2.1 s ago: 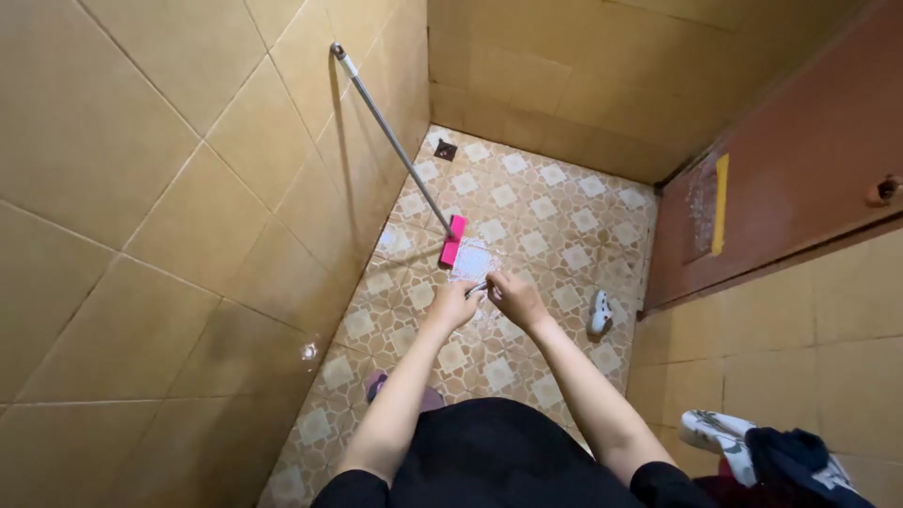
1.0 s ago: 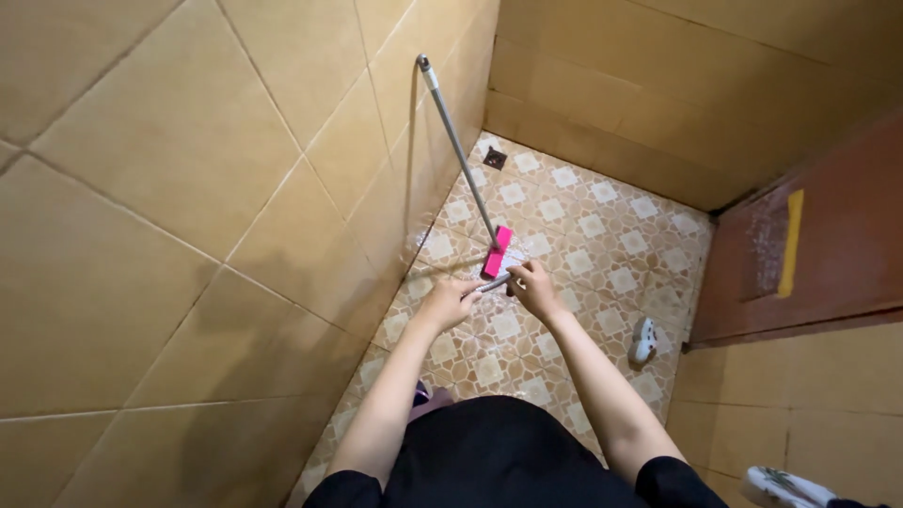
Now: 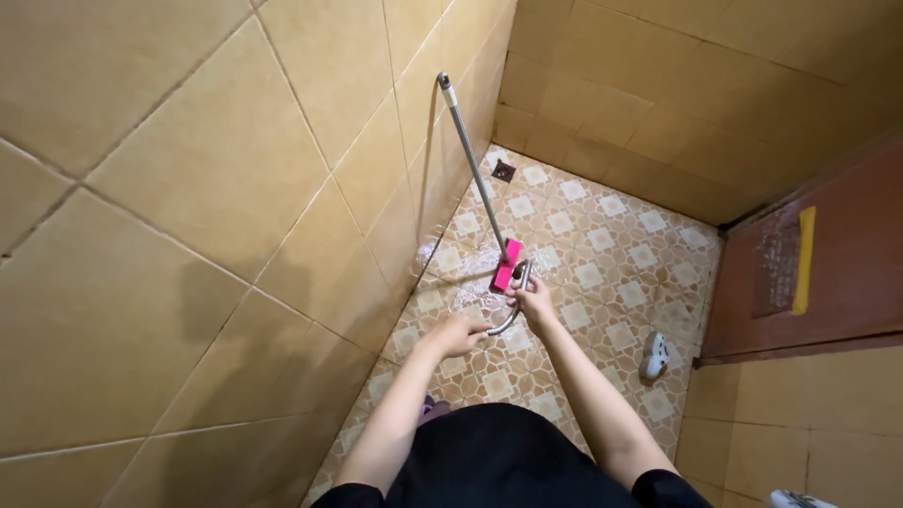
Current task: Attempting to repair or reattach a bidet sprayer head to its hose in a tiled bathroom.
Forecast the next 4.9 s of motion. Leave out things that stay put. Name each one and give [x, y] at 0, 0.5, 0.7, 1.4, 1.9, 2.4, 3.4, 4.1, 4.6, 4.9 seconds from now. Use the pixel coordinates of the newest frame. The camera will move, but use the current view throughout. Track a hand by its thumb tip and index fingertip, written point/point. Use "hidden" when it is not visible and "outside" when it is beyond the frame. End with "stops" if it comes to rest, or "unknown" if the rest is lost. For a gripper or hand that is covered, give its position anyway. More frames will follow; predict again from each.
flexible silver metal hose: [511, 320] [514, 325] [514, 330] [508, 333] [508, 332] [509, 332] [500, 331] [477, 322] [463, 321] [466, 322]
left hand: [489, 336]/[498, 328] [480, 335]/[487, 328] [479, 338]/[487, 329] [471, 338]/[475, 327] [486, 340]/[480, 328] [487, 345]/[479, 344] [462, 349]/[460, 342] [425, 327]/[423, 328] [409, 321]/[400, 324] [407, 322]/[400, 327]
right hand: [514, 290]/[517, 271] [521, 276]/[516, 275] [514, 281]/[510, 279] [508, 280]/[502, 273] [513, 275]/[508, 271] [513, 279]/[508, 274] [522, 261]/[516, 270] [497, 278]/[489, 278] [482, 292]/[474, 294] [486, 293]/[477, 290]

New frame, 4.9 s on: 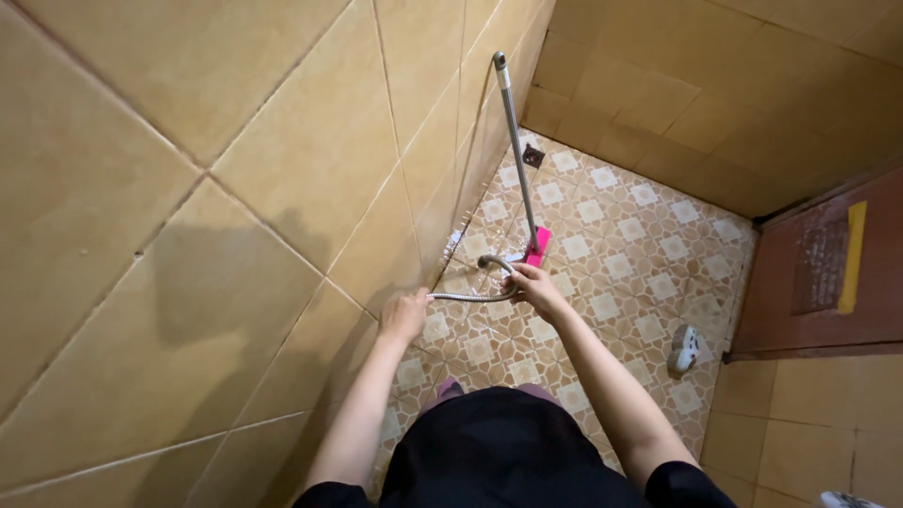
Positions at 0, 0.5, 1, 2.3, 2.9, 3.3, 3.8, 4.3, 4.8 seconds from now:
flexible silver metal hose: [491, 299] [495, 295] [510, 304] [565, 328] [586, 351] [604, 361] [627, 376] [630, 384] [604, 391]
left hand: [432, 296]/[424, 302] [434, 292]/[428, 290] [442, 299]/[448, 289] [504, 311]/[516, 305] [528, 331]/[534, 326] [548, 339]/[553, 334] [569, 344]/[577, 343] [575, 351]/[583, 351] [556, 361]/[561, 358]
right hand: [512, 270]/[502, 268] [516, 275]/[507, 267] [532, 285]/[523, 279] [590, 314]/[582, 306] [613, 336]/[604, 326] [632, 347]/[623, 335] [653, 364]/[643, 351] [658, 370]/[650, 355] [632, 377]/[623, 364]

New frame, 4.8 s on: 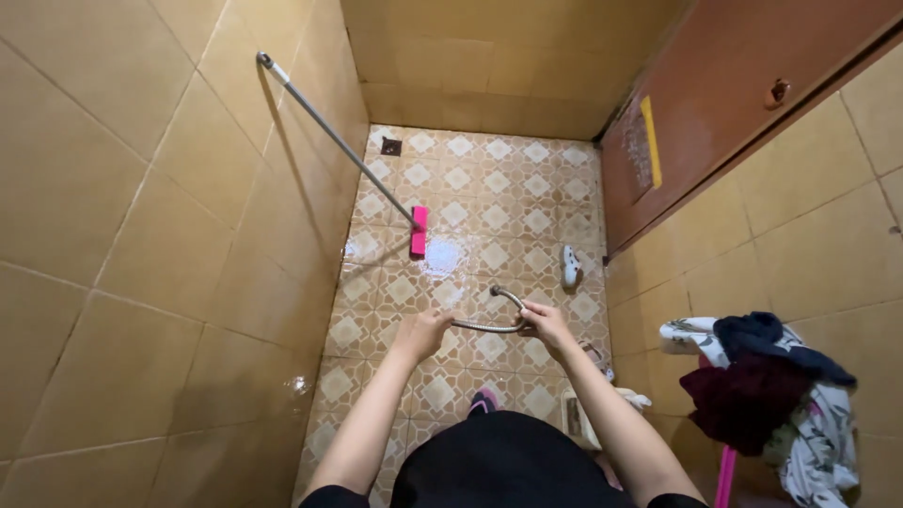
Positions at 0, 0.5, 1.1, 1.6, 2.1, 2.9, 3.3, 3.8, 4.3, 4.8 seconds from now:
flexible silver metal hose: [502, 330] [478, 334] [449, 343] [430, 346] [412, 355] [388, 369] [373, 380] [362, 392] [360, 398] [354, 404]
left hand: [450, 322]/[454, 318] [423, 338]/[428, 330] [395, 356]/[401, 346] [378, 368]/[381, 358] [361, 383]/[363, 370] [345, 409]/[342, 396] [330, 426]/[327, 414] [325, 443]/[320, 425] [323, 447]/[321, 440] [318, 455]/[313, 444]
right hand: [523, 308]/[514, 301] [498, 311]/[490, 305] [466, 316]/[459, 321] [446, 317]/[437, 320] [425, 323]/[418, 327] [396, 334]/[387, 330] [377, 344]/[370, 346] [362, 355]/[360, 362] [357, 366]/[349, 367] [350, 374]/[340, 372]

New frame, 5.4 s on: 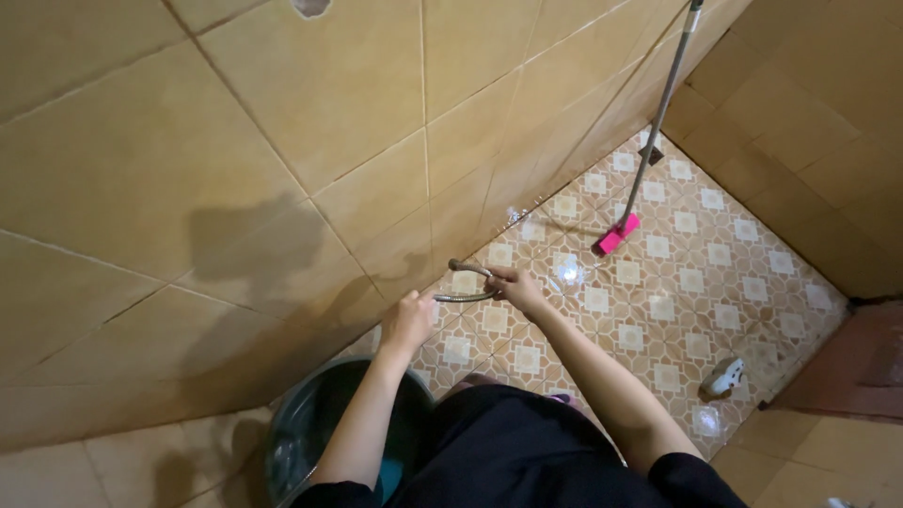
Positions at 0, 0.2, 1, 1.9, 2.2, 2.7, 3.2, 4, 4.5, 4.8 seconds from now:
flexible silver metal hose: [476, 298] [483, 297] [531, 303] [584, 332] [599, 347] [616, 366] [633, 377] [638, 389] [636, 401] [637, 405]
left hand: [433, 300]/[432, 300] [438, 299]/[446, 288] [488, 289]/[487, 285] [551, 303]/[550, 298] [568, 314]/[568, 310] [590, 328]/[592, 325] [608, 340]/[610, 337] [611, 348]/[611, 345] [614, 361]/[612, 354] [615, 364]/[616, 358]
right hand: [489, 277]/[482, 271] [497, 278]/[490, 272] [549, 288]/[543, 280] [610, 324]/[603, 315] [625, 342]/[618, 334] [644, 367]/[642, 355] [660, 378]/[660, 366] [667, 391]/[665, 380] [662, 403]/[653, 395] [664, 410]/[661, 399]

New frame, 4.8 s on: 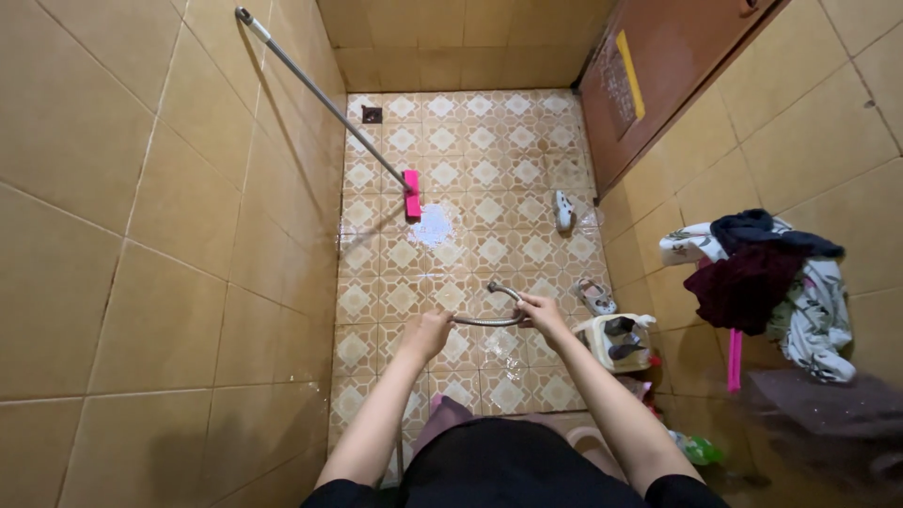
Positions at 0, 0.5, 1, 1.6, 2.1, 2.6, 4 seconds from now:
flexible silver metal hose: [499, 323] [506, 330] [520, 336] [535, 352] [545, 365] [566, 372] [596, 363]
left hand: [455, 322]/[452, 316] [462, 327]/[457, 324] [473, 325]/[472, 322] [489, 339]/[488, 335] [502, 348]/[499, 343] [522, 352]/[521, 349] [552, 335]/[556, 331]
right hand: [518, 301]/[512, 293] [527, 308]/[520, 302] [538, 316]/[533, 307] [553, 333]/[547, 327] [566, 346]/[560, 335] [586, 353]/[582, 342] [621, 352]/[618, 342]

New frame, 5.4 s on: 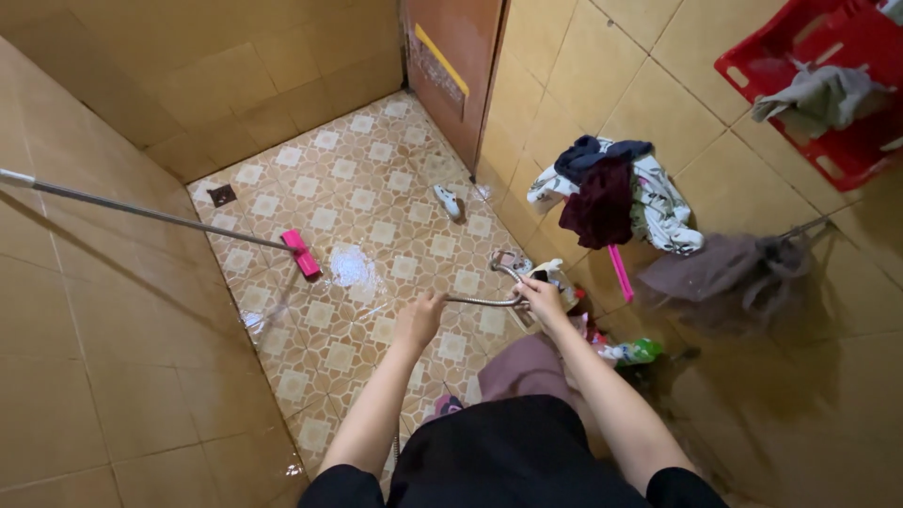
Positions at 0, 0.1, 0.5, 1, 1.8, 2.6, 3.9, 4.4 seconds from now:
flexible silver metal hose: [498, 303] [496, 301] [486, 296] [482, 284] [485, 268] [493, 247] [479, 228] [469, 218]
left hand: [443, 303]/[445, 297] [439, 301]/[443, 293] [429, 296]/[432, 290] [429, 286]/[430, 278] [435, 277]/[435, 271] [441, 257]/[441, 249] [433, 245]/[422, 239] [441, 236]/[428, 235]
right hand: [518, 284]/[512, 278] [515, 281]/[510, 275] [504, 275]/[498, 268] [500, 263]/[491, 259] [501, 243]/[491, 240] [506, 224]/[500, 226] [490, 205]/[489, 183] [478, 197]/[475, 178]

